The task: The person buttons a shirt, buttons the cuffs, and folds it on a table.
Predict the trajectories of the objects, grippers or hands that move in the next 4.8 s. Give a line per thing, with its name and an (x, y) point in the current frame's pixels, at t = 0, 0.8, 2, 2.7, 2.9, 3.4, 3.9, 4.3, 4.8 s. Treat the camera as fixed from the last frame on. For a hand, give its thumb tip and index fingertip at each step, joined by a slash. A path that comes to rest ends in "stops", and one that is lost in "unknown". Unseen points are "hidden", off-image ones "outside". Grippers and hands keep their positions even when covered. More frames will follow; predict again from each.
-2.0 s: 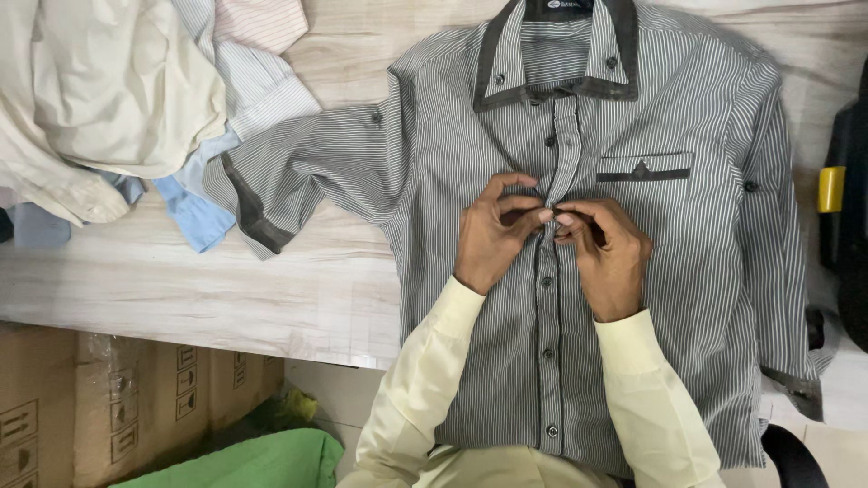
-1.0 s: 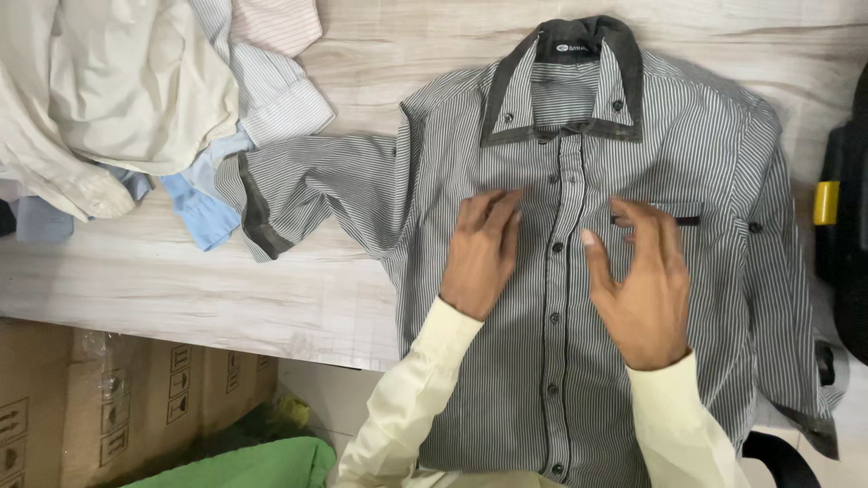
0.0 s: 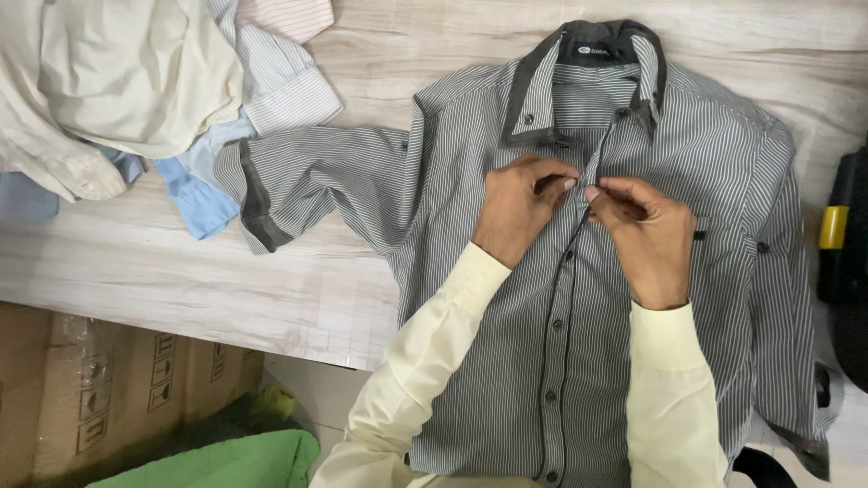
left hand: (569, 182)/(571, 170) (563, 179)/(563, 167) (543, 212)/(506, 151) (535, 168)/(565, 114) (540, 152)/(573, 98) (581, 111)/(573, 100) (591, 119)/(586, 119) (580, 118)/(576, 117) (571, 139)/(570, 130)
right hand: (589, 195)/(598, 182) (578, 193)/(583, 181) (602, 208)/(625, 163) (591, 118)/(614, 120) (603, 104)/(621, 116) (602, 132)/(607, 123) (603, 132)/(618, 125) (603, 131)/(608, 127) (580, 148)/(594, 135)

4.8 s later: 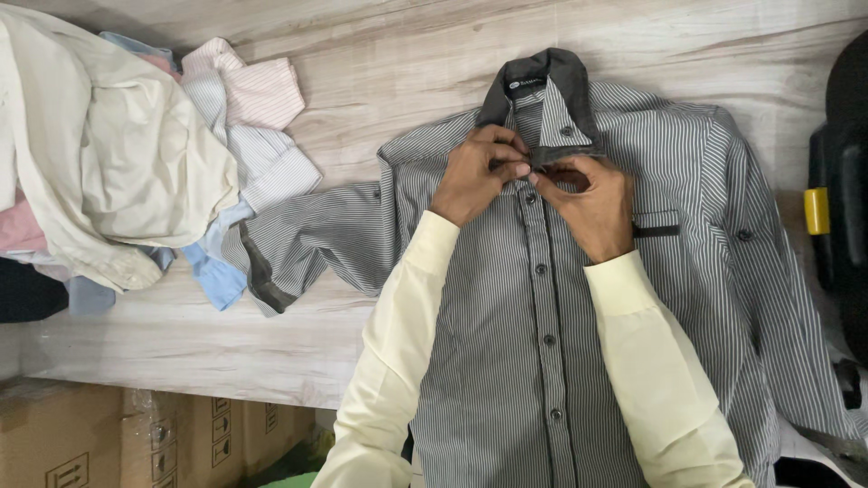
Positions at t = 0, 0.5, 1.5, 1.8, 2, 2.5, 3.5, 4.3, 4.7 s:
grey striped button-up shirt: (556, 291) (555, 292) (555, 290) (553, 288) (554, 289) (555, 289) (563, 299) (559, 326) (553, 307)
left hand: (528, 171)/(527, 162) (524, 173)/(524, 168) (538, 180)/(548, 138) (541, 170)/(543, 145) (543, 168)/(540, 146) (533, 169)/(537, 149) (460, 161)/(461, 109) (507, 119)/(482, 127) (469, 91)/(456, 94)
right hand: (535, 179)/(547, 165) (534, 184)/(547, 173) (550, 164)/(555, 149) (556, 162)/(569, 156) (556, 161)/(571, 158) (561, 158)/(558, 148) (568, 170)/(585, 151) (559, 120)/(589, 122) (599, 94)/(614, 105)

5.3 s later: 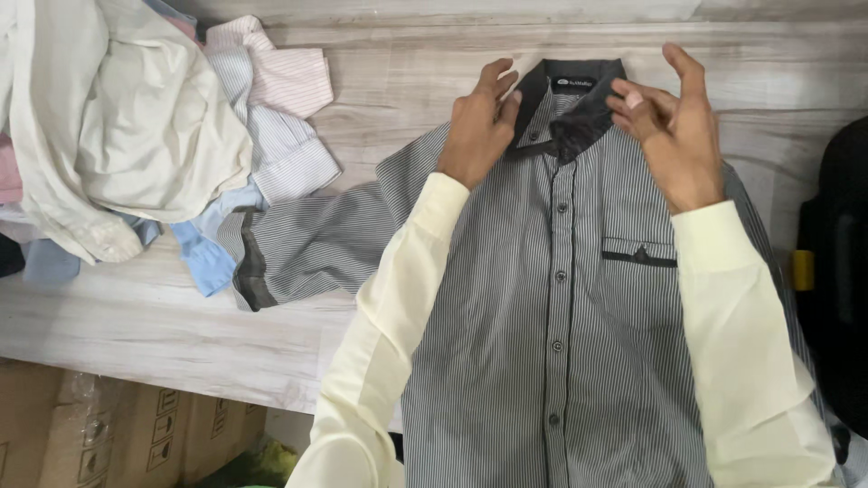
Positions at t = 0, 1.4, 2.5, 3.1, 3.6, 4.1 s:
grey striped button-up shirt: (570, 296) (583, 293) (586, 266) stops
left hand: (513, 94)/(516, 73) (467, 245)/(454, 219) (565, 336)/(563, 307) (531, 349)/(554, 324) (534, 329)/(537, 307) (527, 336)/(540, 322)
right hand: (636, 96)/(661, 57) (613, 276)/(620, 239) (600, 321)/(602, 287) (600, 316)/(603, 302) (596, 318)/(597, 307) (575, 328)/(577, 314)

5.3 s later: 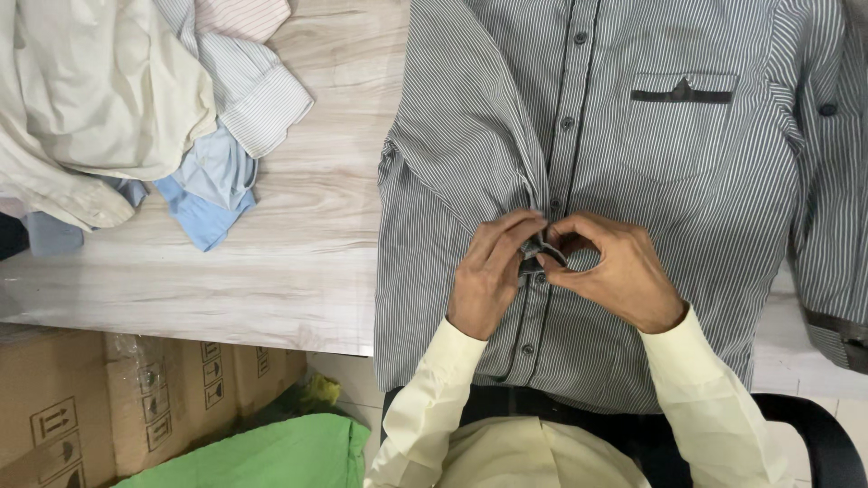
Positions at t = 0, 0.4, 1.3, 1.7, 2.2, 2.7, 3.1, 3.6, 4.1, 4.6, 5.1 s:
grey striped button-up shirt: (580, 156) (580, 156) (582, 157) (579, 155) (580, 157) (581, 158) (583, 160) (578, 158) (573, 168) (572, 170) (603, 169)
left hand: (515, 244)/(535, 227) (526, 247)/(529, 228) (534, 256)/(537, 238) (530, 253)/(530, 236) (534, 256)/(535, 239) (534, 250)/(530, 233) (530, 261)/(531, 241) (485, 271)/(494, 225) (362, 274)/(368, 233) (544, 260)/(544, 209) (576, 264)/(576, 210)
right hand: (543, 263)/(553, 234) (550, 253)/(547, 232) (551, 264)/(556, 238) (555, 254)/(559, 234) (564, 252)/(569, 242) (565, 248)/(571, 233) (548, 276)/(574, 230) (581, 256)/(594, 233) (608, 264)/(609, 250) (770, 317)/(778, 283) (770, 277)/(790, 265)

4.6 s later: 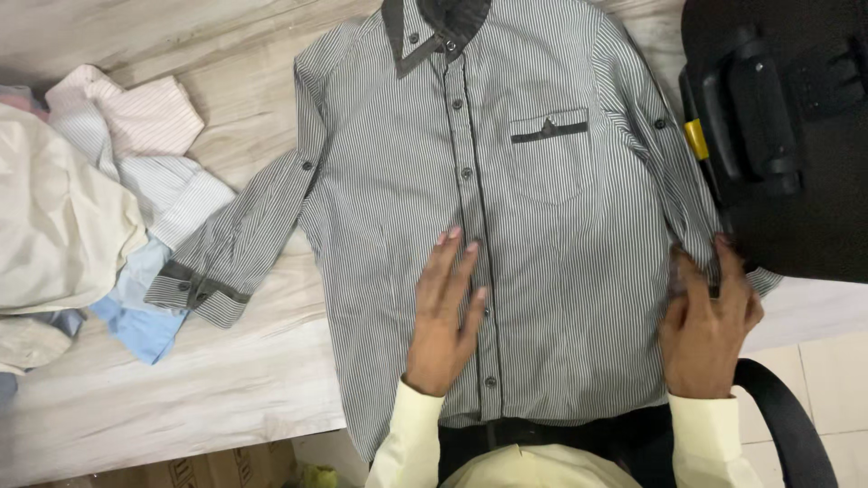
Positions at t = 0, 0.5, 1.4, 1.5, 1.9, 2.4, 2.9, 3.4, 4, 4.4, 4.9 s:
grey striped button-up shirt: (488, 203) (497, 203) (472, 208) (470, 208) (469, 207) (471, 205) stops
left hand: (477, 292)/(465, 246) (506, 288)/(495, 240) (439, 304)/(472, 303) (445, 309)/(473, 292) (440, 297)/(447, 282) (464, 296)/(462, 279) (462, 293)/(457, 282) (470, 290)/(466, 280) (473, 297)/(470, 286) (484, 306)/(478, 290) (499, 314)/(493, 296)
right hand: (684, 296)/(681, 265) (639, 270)/(646, 258) (463, 326)/(468, 278) (467, 317)/(474, 274) (515, 285)/(507, 269) (506, 298)/(497, 278) (525, 294)/(514, 272) (531, 286)/(526, 261) (525, 294)/(507, 284) (526, 296)/(513, 292) (533, 292)/(521, 284)

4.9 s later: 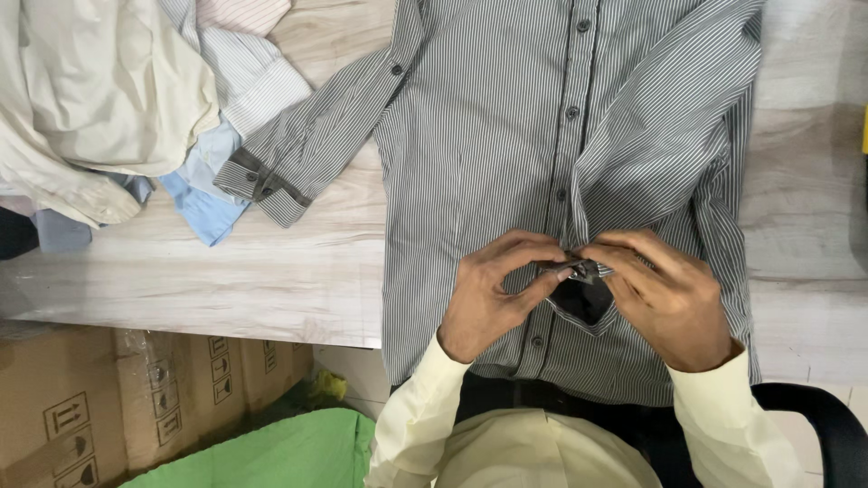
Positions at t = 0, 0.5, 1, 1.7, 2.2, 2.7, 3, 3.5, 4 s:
left hand: (564, 274)/(562, 254) (565, 274)/(571, 253) (564, 272)/(569, 267) (559, 260)/(561, 240) (548, 254)/(550, 237) (560, 264)/(561, 244) (566, 273)/(569, 253) (565, 279)/(567, 259) (563, 279)/(564, 257)
right hand: (603, 260)/(594, 249) (594, 263)/(593, 256) (593, 261)/(588, 249) (592, 257)/(593, 236) (589, 271)/(587, 251) (595, 266)/(593, 244) stops

